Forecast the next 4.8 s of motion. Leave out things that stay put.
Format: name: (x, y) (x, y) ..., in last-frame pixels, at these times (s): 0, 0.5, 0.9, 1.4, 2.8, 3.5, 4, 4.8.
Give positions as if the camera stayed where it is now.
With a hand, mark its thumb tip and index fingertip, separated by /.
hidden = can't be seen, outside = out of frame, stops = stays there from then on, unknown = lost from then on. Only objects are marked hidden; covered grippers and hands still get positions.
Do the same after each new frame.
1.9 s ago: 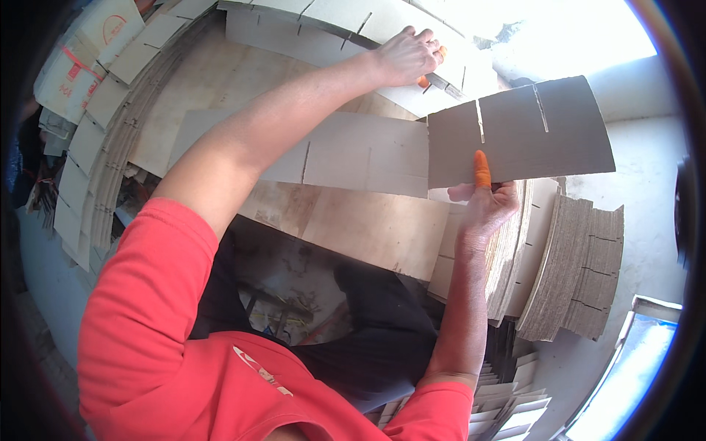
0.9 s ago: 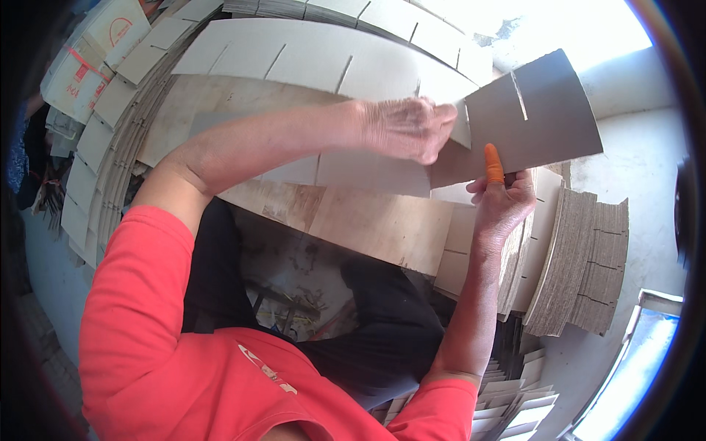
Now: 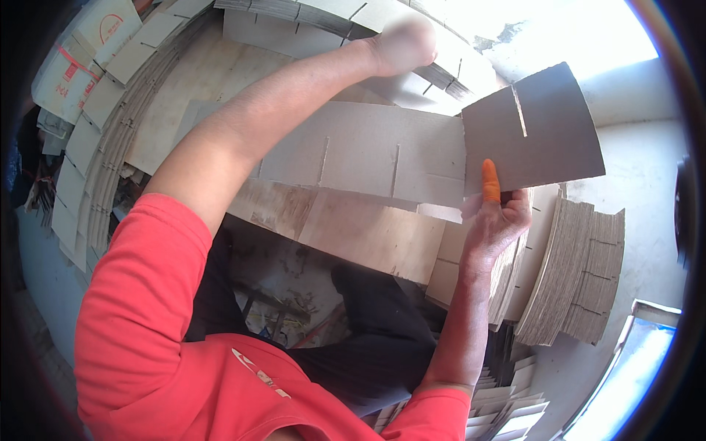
short slotted cardboard strip: (516, 135) (519, 138) (517, 129) (506, 116) (407, 212) (407, 206) stops
long slotted cardboard strip: (370, 198) (374, 201) (373, 204) (368, 211) (283, 203) (284, 209) (264, 222) (220, 257)
long slotted cardboard strip: (347, 152) (354, 152) (345, 155) (334, 159) (298, 162) (271, 158) (271, 158) (272, 140)
long slotted cardboard strip: (351, 9) (357, 11) (347, 4) (312, 10) (292, 127) (275, 121) stops
short slotted cardboard strip: hidden hidden hidden hidden (476, 209) (485, 214) (447, 198) (384, 203)
left hand: (418, 52)/(416, 54) (435, 61)/(421, 46) (450, 46)/(472, 39) (440, 49)/(456, 39) (303, 198)/(304, 176) (331, 202)/(337, 139) (307, 213)/(310, 200) (320, 144)/(318, 118)
right hand: (492, 166)/(492, 169) (490, 173)/(493, 166) (484, 181)/(490, 162) (478, 166)/(484, 161) (483, 254)/(507, 254) (496, 252)/(498, 267) (473, 255)/(505, 231) (432, 237)/(454, 209)

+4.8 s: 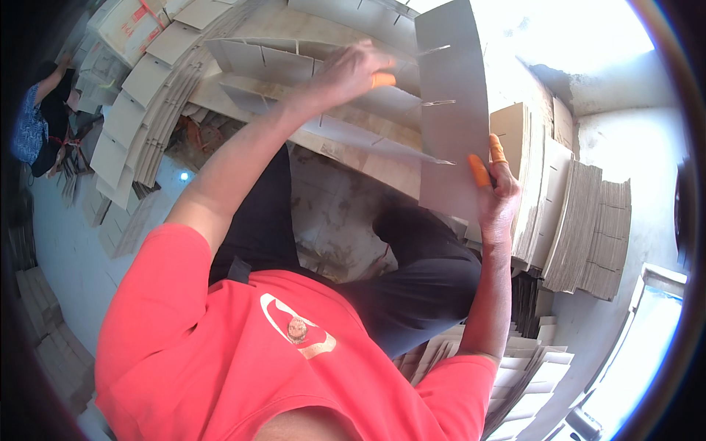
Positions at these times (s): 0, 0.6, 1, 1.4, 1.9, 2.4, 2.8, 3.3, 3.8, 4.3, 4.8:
long slotted cardboard strip: (336, 135) (336, 135) (336, 135) (336, 135) (336, 135) (336, 135) (337, 135) (346, 130) (350, 131) (355, 128) (352, 125)
long slotted cardboard strip: (344, 84) (359, 85) (359, 85) (359, 85) (359, 85) (359, 85) (359, 85) (359, 85) (359, 85) (359, 85) (353, 78)
long slotted cardboard strip: (325, 51) (348, 48) (345, 48) (330, 41) stops
short slotted cardboard strip: (452, 110) (445, 100) (427, 101) (414, 113) stops
short slotted cardboard strip: (507, 138) (507, 138) (507, 138) (507, 138) (509, 160) (529, 160) (450, 85) (396, 80) (385, 91) (375, 87) (372, 97)
left hand: (388, 87)/(386, 68) (367, 51)/(367, 47) (368, 50)/(366, 46) (374, 44)/(379, 23) (339, 100)/(344, 73) (340, 113)/(338, 85) (339, 125)/(338, 117) (336, 118)/(336, 116) (339, 119)/(337, 120) (344, 115)/(338, 115) (349, 52)/(347, 37)
right hand: (477, 159)/(493, 135) (475, 159)/(486, 134) (453, 151)/(452, 134) (499, 153)/(503, 145) (507, 204)/(518, 209) (535, 199)/(540, 201) (492, 152)/(503, 144) (445, 129)/(456, 140) (420, 127)/(434, 128) (403, 121)/(402, 110) (411, 124)/(412, 113)

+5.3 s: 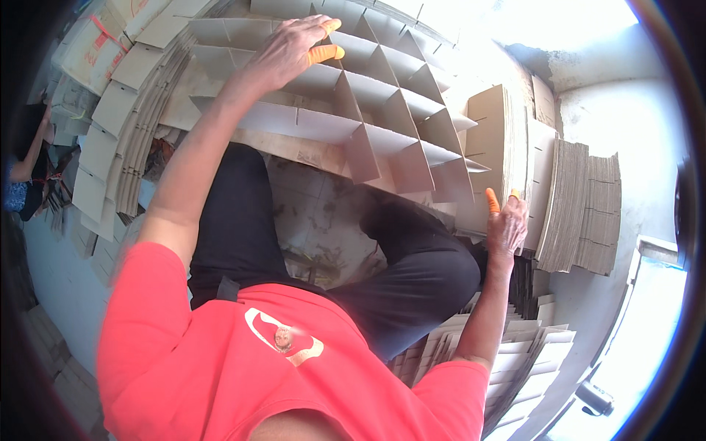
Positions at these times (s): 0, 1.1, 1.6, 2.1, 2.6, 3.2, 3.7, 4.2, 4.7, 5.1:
long slotted cardboard strip: (329, 129) (326, 122) (311, 121) (317, 112) (331, 120) (331, 120) (331, 120) (315, 111) (269, 110) (269, 112)
short slotted cardboard strip: (488, 149) (332, 59) (303, 61) (296, 71) (293, 87) stops
short slotted cardboard strip: hidden (486, 141) (486, 141) (486, 141) (486, 141) (490, 149) (530, 141) (309, 31) (238, 51) (229, 53)
left hand: (336, 55)/(337, 27) (275, 110)/(279, 104) (271, 108)/(277, 106) (283, 104)/(285, 104) (282, 109)/(285, 86) (269, 110)/(270, 78) (265, 106)/(261, 77) (234, 98)/(233, 83) (226, 97)/(233, 92) (228, 97)/(234, 93)
right hand: (496, 196)/(513, 195) (387, 108)/(406, 66) (350, 92)/(361, 53) (326, 96)/(326, 71) (428, 121)/(435, 102) (493, 193)/(506, 195) (531, 178)/(531, 191) (366, 68)/(376, 54) (274, 60)/(284, 42) (265, 62)/(272, 33)

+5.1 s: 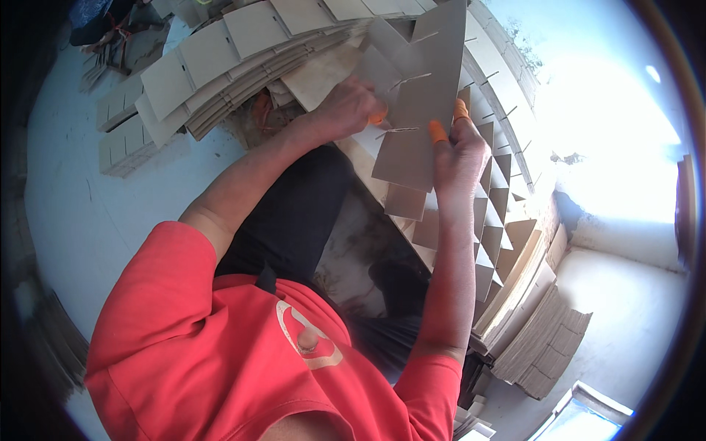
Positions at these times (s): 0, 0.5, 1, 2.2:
long slotted cardboard strip: (373, 141) (414, 173) (410, 163) (473, 81)
long slotted cardboard strip: (383, 75) (383, 75) (455, 158) (481, 83)
long slotted cardboard strip: (397, 46) (397, 46) (474, 136) (494, 90)
short slotted cardboard strip: (421, 99) (399, 103) (391, 117) hidden
short slotted cardboard strip: (514, 254) (514, 254) (514, 254) (508, 269)
left hand: (367, 113)/(374, 114) (379, 114)/(379, 116) (379, 119)/(401, 100) (445, 58)/(455, 56)
right hand: (434, 125)/(450, 107) (401, 124)/(409, 110) (407, 119)/(410, 118) (509, 280)/(510, 290)

